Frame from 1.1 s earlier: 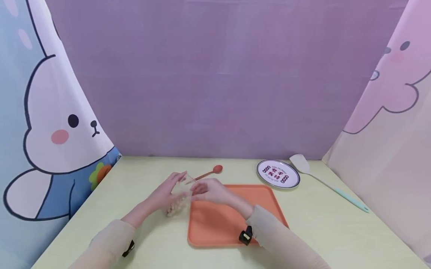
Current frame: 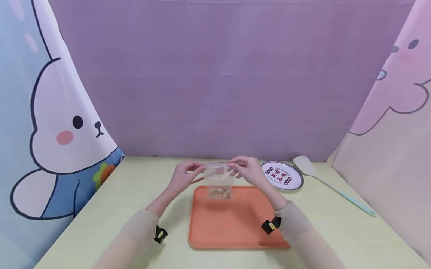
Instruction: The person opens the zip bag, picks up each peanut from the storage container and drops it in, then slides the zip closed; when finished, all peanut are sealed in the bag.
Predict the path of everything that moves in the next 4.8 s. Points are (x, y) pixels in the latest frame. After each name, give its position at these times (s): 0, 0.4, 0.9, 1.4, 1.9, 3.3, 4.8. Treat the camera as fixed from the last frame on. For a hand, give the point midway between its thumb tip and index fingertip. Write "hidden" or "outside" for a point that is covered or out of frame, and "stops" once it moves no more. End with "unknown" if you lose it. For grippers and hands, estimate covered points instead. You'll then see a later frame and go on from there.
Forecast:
clear zip bag with peanuts: (220, 182) (227, 184) (231, 184) (230, 184) (228, 190) stops
left hand: (204, 168) (214, 171) (217, 172) (215, 170) (222, 173) (219, 174) (214, 172)
right hand: (226, 166) (236, 167) (239, 168) (240, 170) (227, 170) (232, 176) (241, 174)

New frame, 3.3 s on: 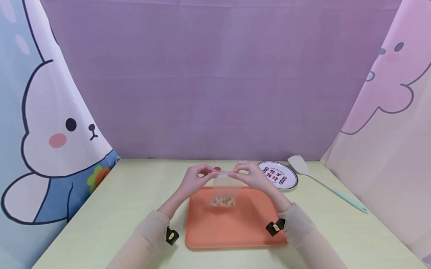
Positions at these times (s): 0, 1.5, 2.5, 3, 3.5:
clear zip bag with peanuts: (224, 191) (223, 188) (169, 201) (169, 204) (170, 206)
left hand: (215, 175) (210, 172) (157, 182) (158, 189) (159, 194)
right hand: (228, 176) (237, 174) (182, 184) (193, 182) (224, 179)

